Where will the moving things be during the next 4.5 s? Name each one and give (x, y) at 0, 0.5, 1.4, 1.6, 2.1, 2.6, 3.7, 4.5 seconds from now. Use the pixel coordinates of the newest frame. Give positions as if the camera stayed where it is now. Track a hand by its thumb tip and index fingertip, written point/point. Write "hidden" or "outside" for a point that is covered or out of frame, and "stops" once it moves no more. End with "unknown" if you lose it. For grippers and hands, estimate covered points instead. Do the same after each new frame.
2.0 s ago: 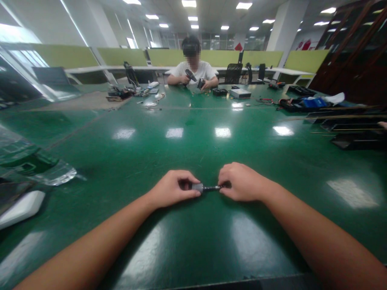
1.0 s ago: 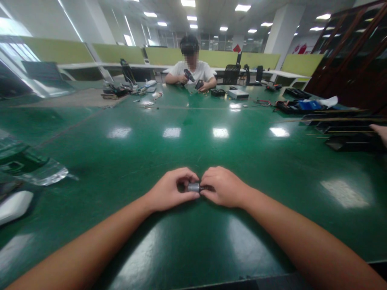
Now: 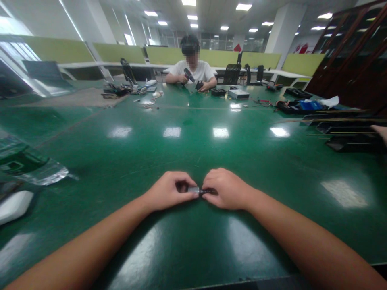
right hand: (204, 196)/(205, 195) (204, 198)/(205, 197) (206, 199)/(205, 198) (206, 199)/(205, 199) (206, 199)/(204, 198) (211, 200)/(207, 198) (215, 197)/(211, 195) (220, 192)/(216, 189)

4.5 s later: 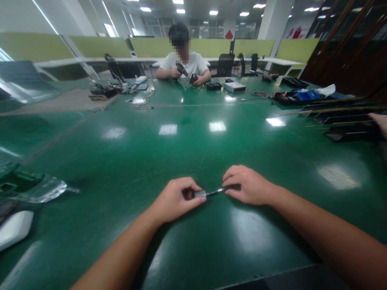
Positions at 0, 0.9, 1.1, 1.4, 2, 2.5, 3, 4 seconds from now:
right hand: (227, 192)/(222, 190) (210, 201)/(209, 198) (211, 201)/(209, 198) unknown

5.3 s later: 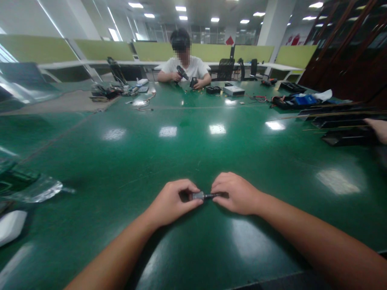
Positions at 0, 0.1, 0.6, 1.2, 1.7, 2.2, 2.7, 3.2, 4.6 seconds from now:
right hand: (213, 200)/(210, 198) (208, 202)/(208, 201) (207, 202)/(207, 200) (211, 202)/(208, 199) (212, 202)/(209, 199) (213, 201)/(211, 199) (215, 200)/(212, 198) (216, 198)/(214, 197) (223, 192)/(221, 191)

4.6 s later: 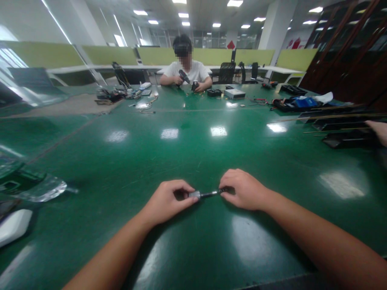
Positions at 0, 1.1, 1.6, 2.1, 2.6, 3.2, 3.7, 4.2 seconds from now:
right hand: (223, 194)/(220, 193) (205, 199)/(204, 194) (206, 198)/(205, 195) (208, 198)/(205, 196) (210, 197)/(208, 195) (212, 197)/(210, 195) (214, 196)/(211, 194) (217, 196)/(215, 195)

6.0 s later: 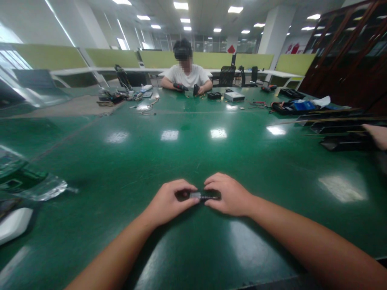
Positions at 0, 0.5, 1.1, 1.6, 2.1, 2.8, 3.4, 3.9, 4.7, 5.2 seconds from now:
right hand: (206, 203)/(204, 195) (206, 199)/(203, 195) (209, 196)/(206, 194) (210, 196)/(207, 193) (212, 194)/(210, 192) (215, 194)/(212, 193) (217, 194)/(213, 192) (219, 192)/(215, 191) (204, 200)/(202, 194) (204, 199)/(202, 196)

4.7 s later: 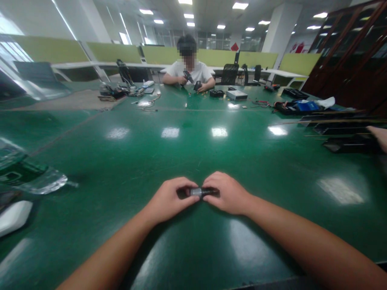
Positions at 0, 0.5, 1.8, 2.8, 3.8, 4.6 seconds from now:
right hand: (204, 198)/(203, 192) (205, 197)/(203, 194) (207, 197)/(205, 194) (210, 197)/(207, 194) (213, 197)/(210, 195) (215, 196)/(212, 195)

